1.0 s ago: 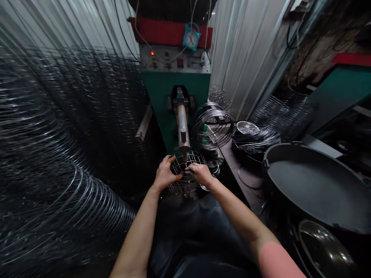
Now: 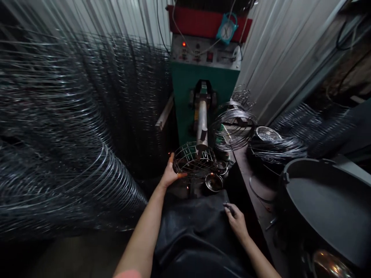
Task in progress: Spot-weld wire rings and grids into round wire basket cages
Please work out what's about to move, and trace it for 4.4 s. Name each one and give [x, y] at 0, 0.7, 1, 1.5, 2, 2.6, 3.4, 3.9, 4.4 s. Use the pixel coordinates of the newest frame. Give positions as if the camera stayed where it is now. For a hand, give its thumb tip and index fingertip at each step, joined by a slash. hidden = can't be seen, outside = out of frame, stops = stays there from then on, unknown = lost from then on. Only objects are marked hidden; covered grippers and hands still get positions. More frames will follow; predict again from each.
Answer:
round wire basket cage: [196, 172] [195, 187] [196, 186] [196, 182] [196, 179] [195, 168] [197, 171] [197, 181] [197, 180]
right hand: [226, 206]/[224, 204] [196, 187]/[194, 188] [194, 192]/[191, 188] [196, 186]/[193, 184] [199, 178]/[195, 176] [203, 192]/[200, 189] [212, 219]/[211, 220] [212, 225]/[211, 229] [214, 161]/[211, 161]

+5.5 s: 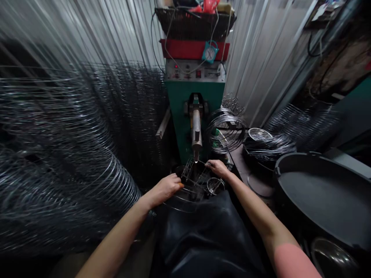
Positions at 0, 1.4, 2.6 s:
round wire basket cage: [183, 190] [168, 213] hidden
round wire grid panel: [196, 176] [240, 198] [235, 198]
left hand: [182, 187]/[182, 192] [152, 192]/[157, 188] [184, 180]/[182, 173]
right hand: [204, 165]/[205, 167] [253, 180]/[253, 184] [256, 194]/[256, 198]

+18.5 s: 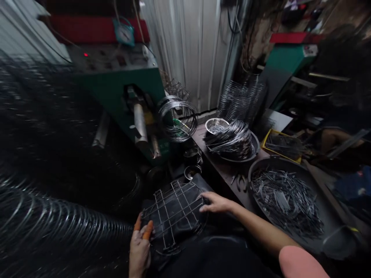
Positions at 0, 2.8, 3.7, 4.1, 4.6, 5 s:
round wire grid panel: [174, 212] [175, 198] stops
bundle of wire rings: [177, 119] [260, 198] [287, 190] [290, 194] [298, 199] [294, 197]
left hand: [152, 223]/[139, 215] [217, 163]/[231, 154] [283, 184]/[268, 158] [292, 191]/[281, 160] [306, 205]/[298, 193] [307, 203]/[298, 192]
right hand: [200, 211]/[196, 200] [284, 172]/[283, 168] [309, 178]/[302, 160] [300, 183]/[300, 161] [303, 196]/[318, 170] [323, 203]/[333, 191]

